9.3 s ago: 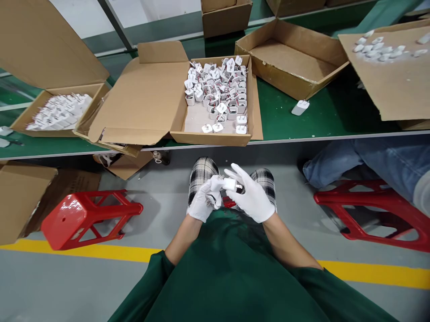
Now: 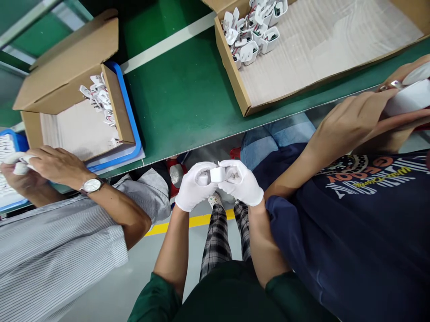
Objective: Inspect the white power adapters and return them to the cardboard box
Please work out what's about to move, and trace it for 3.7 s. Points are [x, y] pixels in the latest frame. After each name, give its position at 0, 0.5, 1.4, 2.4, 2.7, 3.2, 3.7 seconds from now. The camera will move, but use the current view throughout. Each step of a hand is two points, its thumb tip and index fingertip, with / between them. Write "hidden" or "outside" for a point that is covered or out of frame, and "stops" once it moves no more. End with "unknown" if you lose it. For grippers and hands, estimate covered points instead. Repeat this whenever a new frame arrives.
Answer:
handful of white power adapters: [217, 175] [213, 176] [209, 175] [215, 181] [214, 184] [216, 190] [218, 192]
left hand: [218, 180]/[215, 169] [214, 180]/[212, 170] [210, 181]/[208, 169] [212, 186]/[213, 173] [218, 188]/[216, 178] [221, 187]/[220, 181] [219, 185]/[220, 181]
right hand: [218, 184]/[220, 166] [231, 158]/[217, 168] [221, 179]/[217, 170] unknown

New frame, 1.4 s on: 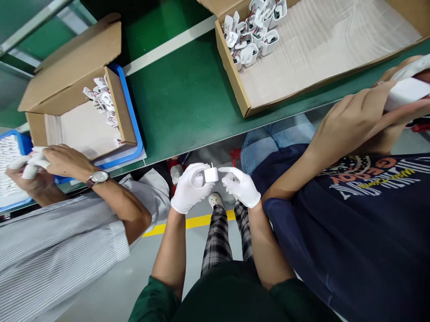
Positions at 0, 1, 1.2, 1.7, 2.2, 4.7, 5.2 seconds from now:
handful of white power adapters: [210, 175] [216, 181] [215, 184] [216, 190] stops
left hand: [211, 181]/[209, 169] [213, 186]/[214, 173] [219, 188]/[217, 178] [222, 187]/[221, 181] [220, 184]/[220, 181] [214, 180]/[222, 190] [214, 180]/[222, 193]

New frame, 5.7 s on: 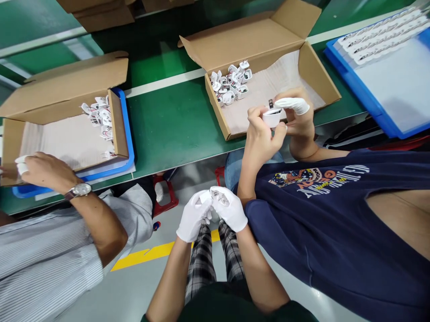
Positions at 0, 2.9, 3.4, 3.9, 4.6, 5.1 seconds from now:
handful of white power adapters: [208, 202] hidden [225, 260] [211, 254] [208, 256] [204, 259]

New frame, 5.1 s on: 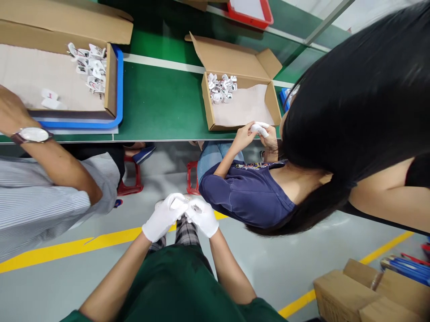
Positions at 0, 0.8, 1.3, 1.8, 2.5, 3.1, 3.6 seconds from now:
handful of white power adapters: [181, 207] [176, 205] [174, 199] [176, 192] [175, 189] [187, 191] [187, 198]
left hand: [187, 206]/[184, 201] [185, 203]/[183, 203] [178, 198]/[180, 190] [176, 186]/[179, 180] [178, 184]/[179, 181] [188, 198]/[185, 180] [189, 206]/[187, 188]
right hand: [185, 208]/[186, 211] [181, 207]/[186, 213] [179, 202]/[182, 205] [182, 195]/[178, 190] [174, 195]/[177, 186] [186, 198]/[193, 180] [190, 206]/[193, 189]

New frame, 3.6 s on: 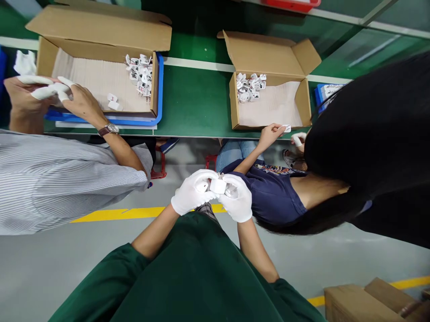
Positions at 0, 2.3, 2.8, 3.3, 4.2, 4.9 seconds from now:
handful of white power adapters: [216, 186] [213, 203] [215, 210] [217, 213] [218, 219] [221, 216]
left hand: [218, 192]/[216, 179] [226, 191]/[232, 188] unknown
right hand: [219, 192]/[222, 180] [223, 199]/[218, 193] [224, 206]/[219, 199] [227, 208]/[222, 200] [227, 212]/[220, 203] [229, 209]/[224, 201]

